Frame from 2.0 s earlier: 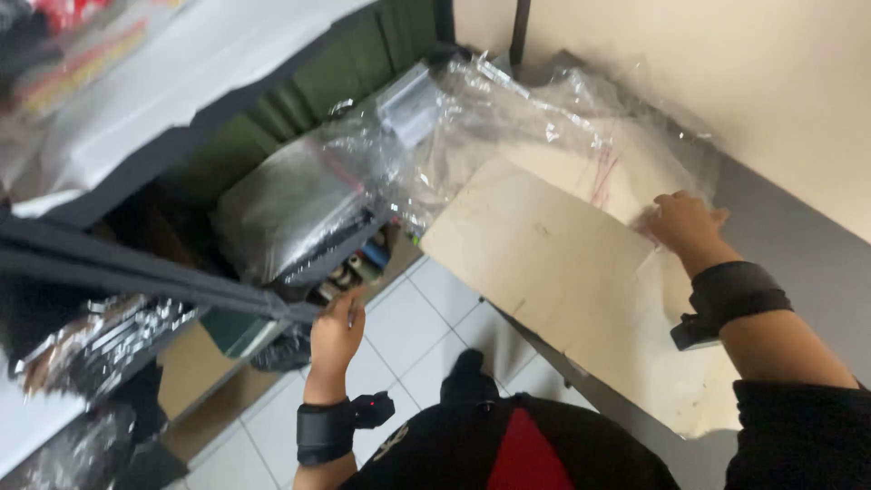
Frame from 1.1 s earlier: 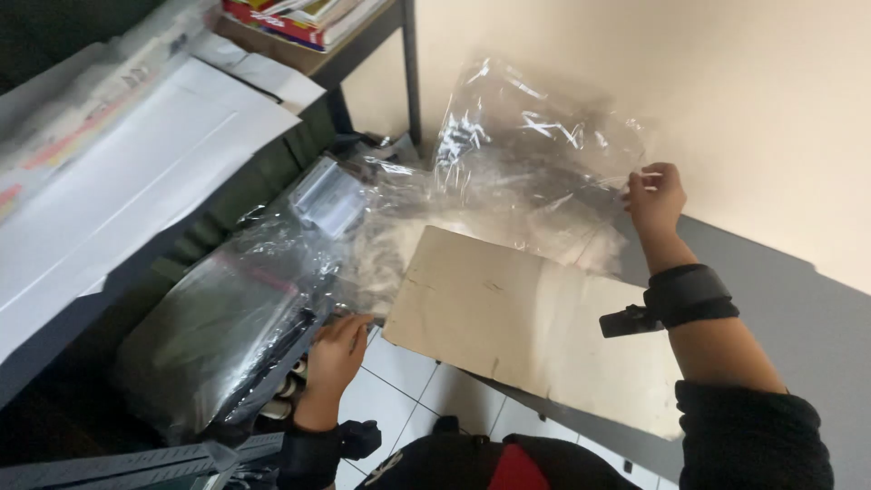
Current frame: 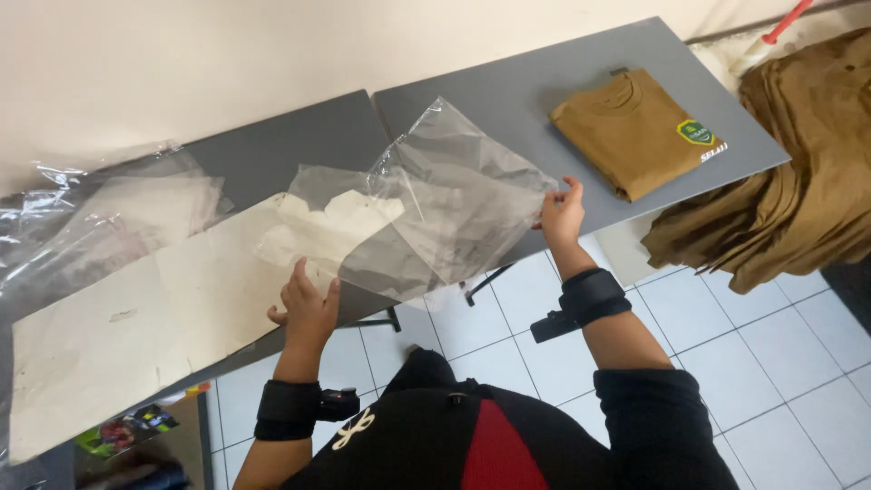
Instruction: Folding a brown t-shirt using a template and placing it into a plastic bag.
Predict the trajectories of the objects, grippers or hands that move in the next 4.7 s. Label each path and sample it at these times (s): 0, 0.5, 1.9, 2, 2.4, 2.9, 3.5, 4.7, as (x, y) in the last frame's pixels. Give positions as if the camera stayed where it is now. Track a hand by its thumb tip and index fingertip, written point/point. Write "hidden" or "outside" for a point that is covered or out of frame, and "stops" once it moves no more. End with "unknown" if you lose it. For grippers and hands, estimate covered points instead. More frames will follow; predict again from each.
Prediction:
clear plastic bag: (463, 191) (489, 175) (530, 186) (529, 187) (537, 190) (528, 199) (531, 191) (510, 177)
clear plastic bag: (347, 231) (333, 213) stops
folded brown t-shirt: (634, 132) (634, 132) (634, 132) (634, 132) (634, 132) (634, 132) (634, 132) (666, 175)
left hand: (338, 284)/(306, 261) (291, 259)/(260, 252) (453, 260)/(443, 241) (446, 260)/(442, 247) (449, 247)/(436, 243) (408, 237)/(405, 239) (394, 245)/(388, 248) (479, 258)/(468, 240)
right hand: (547, 193)/(563, 176) (568, 152)/(573, 151) (584, 200)/(580, 167) (580, 220)/(566, 188) (578, 244)/(565, 237) (583, 233)/(570, 231) (600, 219)/(584, 213) (710, 262)/(695, 224)

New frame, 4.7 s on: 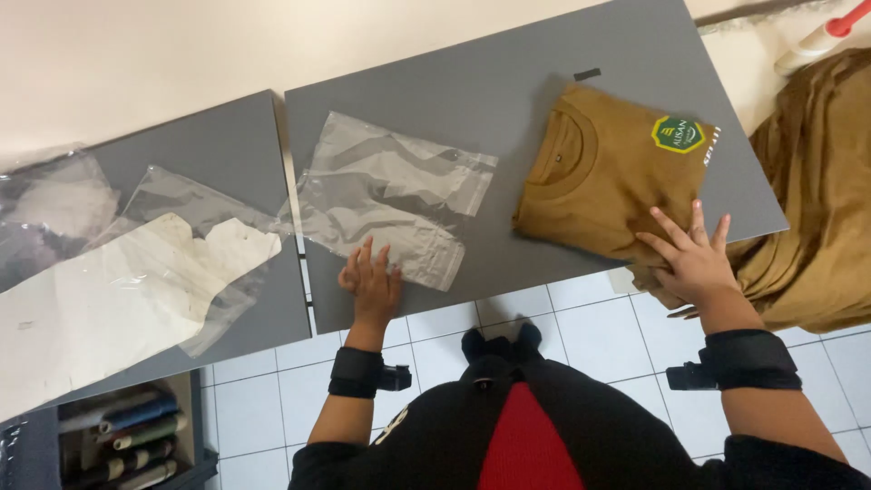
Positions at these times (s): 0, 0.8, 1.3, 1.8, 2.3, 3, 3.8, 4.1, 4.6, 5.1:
clear plastic bag: (391, 197) (391, 197) (391, 197) (391, 197) (391, 197) (391, 197) (391, 197) (391, 197) (391, 197) (354, 190)
folded brown t-shirt: (615, 174) (620, 198) (609, 232) (609, 236) (602, 250) (600, 204) (598, 215) (613, 212) (592, 296) (640, 302)
left hand: (398, 267)/(386, 247) (486, 257)/(526, 238) (493, 296)/(529, 286) (524, 287)/(557, 253) (539, 291)/(556, 272) (522, 202)/(509, 204) (537, 199)/(498, 197) (551, 204)/(536, 182) (538, 289)/(538, 247) (397, 245)/(385, 224)
right hand: (649, 277)/(639, 234) (663, 259)/(638, 244) (668, 268)/(654, 265) (674, 248)/(647, 235) (664, 241)/(645, 235) (655, 168)/(661, 164) (643, 180)/(644, 165) (630, 222)/(653, 172) (592, 274)/(585, 258) (658, 298)/(647, 274)

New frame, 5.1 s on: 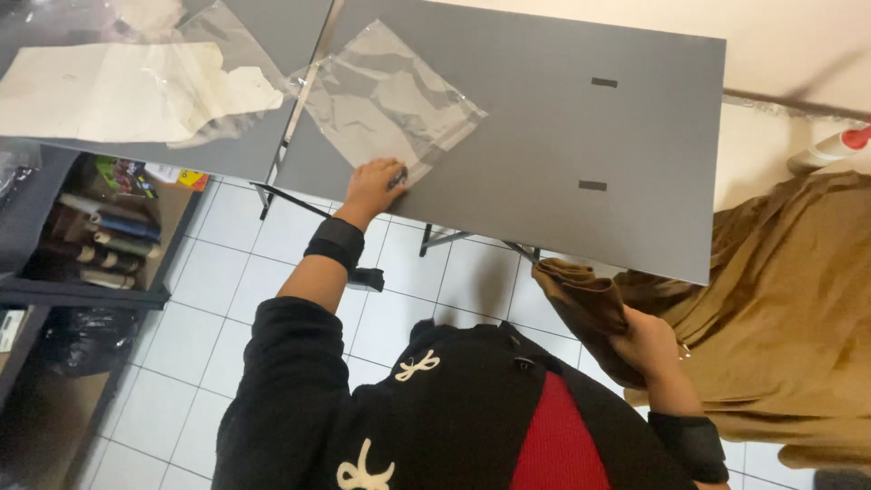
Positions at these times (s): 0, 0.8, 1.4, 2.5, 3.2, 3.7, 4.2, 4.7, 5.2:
clear plastic bag: (389, 105) (372, 123) (355, 131) (406, 81) (456, 48) (453, 46) (459, 45) (448, 42) (448, 45)
folded brown t-shirt: (592, 316) (511, 312) (449, 238) (541, 179) (544, 166) (539, 174) (528, 167) (529, 171) (518, 168)
left hand: (404, 184)/(402, 161) (398, 190)/(392, 189) (405, 164)/(405, 164) (477, 140)/(482, 117) (481, 126)/(489, 101) (479, 133)/(489, 111) (472, 141)/(485, 113) (464, 129)/(473, 106) (459, 134)/(472, 110)
right hand: (610, 333)/(610, 307) (521, 327)/(531, 316) (457, 246)/(465, 226) (537, 159)/(537, 146) (517, 171)/(520, 144) (538, 175)/(534, 167) (481, 176)/(479, 148) (469, 150)/(474, 148) (472, 159)/(462, 146)

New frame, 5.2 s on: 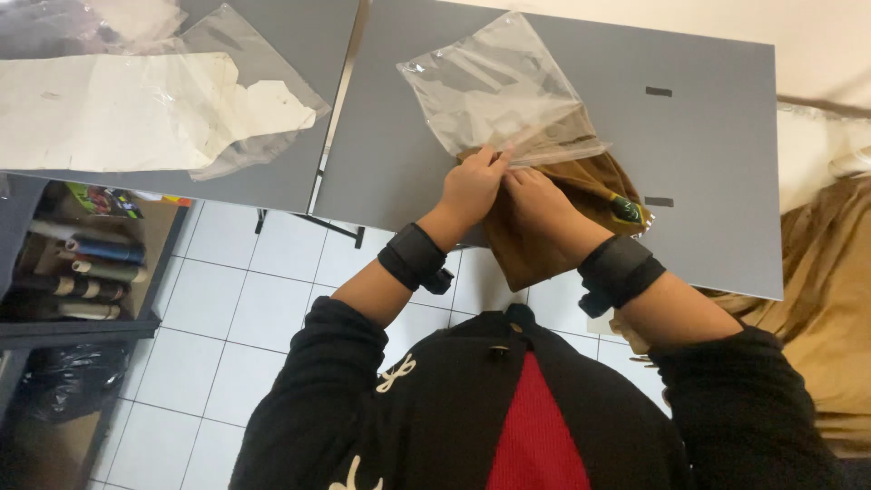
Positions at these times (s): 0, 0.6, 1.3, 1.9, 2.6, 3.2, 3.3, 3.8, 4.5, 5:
clear plastic bag: (501, 95) (496, 97) (498, 107) (513, 113) (496, 97) (495, 109) (501, 115) (498, 111) (497, 104) (495, 103)
folded brown t-shirt: (558, 204) (547, 201) (543, 213) (545, 215) (551, 196) (538, 209) (539, 213) (536, 207) (525, 208) (516, 205)
left hand: (495, 173)/(510, 146) (492, 200)/(507, 179) (501, 198)/(518, 175) (486, 210)/(491, 203) (480, 205)/(482, 203) (473, 216)/(472, 219) (480, 223)/(473, 220) (520, 227)/(519, 220) (577, 199)/(560, 145) (552, 220)/(533, 168)
right hand: (507, 195)/(495, 180) (482, 205)/(480, 169) (557, 167)/(572, 157) (579, 229)/(577, 191) (473, 198)/(457, 161) (559, 201)/(572, 164) (588, 207)/(597, 172) (583, 176)/(579, 152) (580, 150)/(579, 143) (584, 177)/(579, 168)

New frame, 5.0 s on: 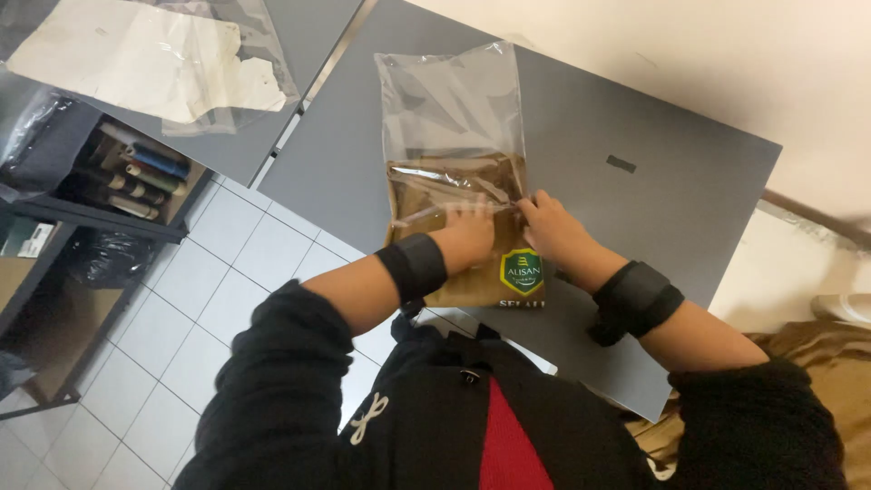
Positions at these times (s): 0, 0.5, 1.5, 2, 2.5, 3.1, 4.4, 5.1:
clear plastic bag: (452, 131) (449, 137) (413, 173) (405, 189) (399, 186) (404, 180) (394, 174) (379, 188)
folded brown t-shirt: (463, 231) (452, 234) (484, 236) (491, 220) (491, 221) (494, 220) (500, 223) (493, 230)
left hand: (493, 255)/(489, 200) (387, 209)/(371, 182) (378, 242)/(395, 220) (392, 270)/(410, 240) (398, 272)/(422, 247) (395, 253)/(402, 252) (400, 256)/(397, 259) (367, 266)/(393, 236)
right hand: (527, 221)/(523, 211) (509, 285)/(534, 250) (499, 310)/(535, 283) (476, 294)/(463, 268) (443, 311)/(433, 275) (451, 295)/(433, 275) (438, 290)/(430, 259) (446, 328)/(426, 286)

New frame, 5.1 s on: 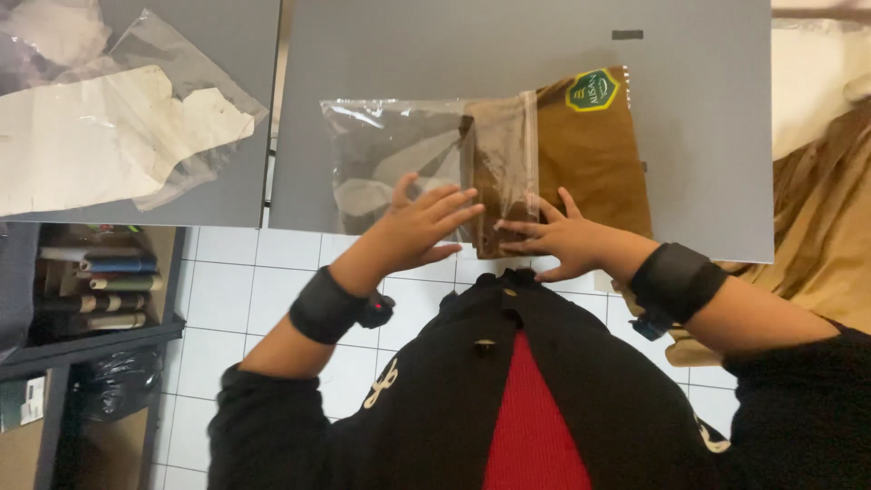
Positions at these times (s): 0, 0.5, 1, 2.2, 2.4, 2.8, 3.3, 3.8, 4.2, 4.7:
clear plastic bag: (433, 169) (441, 185) (447, 192) (437, 195) (437, 191) (440, 194) (421, 199) (482, 38) (502, 26) (555, 62)
folded brown t-shirt: (555, 170) (561, 188) (563, 179) (556, 189) (555, 193) (559, 194) (541, 200) (548, 159) (538, 129) (524, 183)
left hand: (455, 249)/(478, 208) (469, 130)/(473, 111) (484, 107)/(480, 103) (504, 116)/(503, 115) (508, 115)/(505, 115) (500, 116)/(494, 113) (507, 133)/(498, 118) (605, 76)/(627, 61) (481, 147)/(510, 116) (425, 187)/(431, 160)
right hand: (542, 283)/(505, 251) (555, 155)/(528, 143) (541, 160)/(523, 127) (516, 170)/(494, 129) (507, 170)/(489, 127) (538, 160)/(525, 117) (627, 188)/(623, 135) (556, 274)/(548, 249) (600, 231)/(602, 191) (606, 255)/(602, 244)

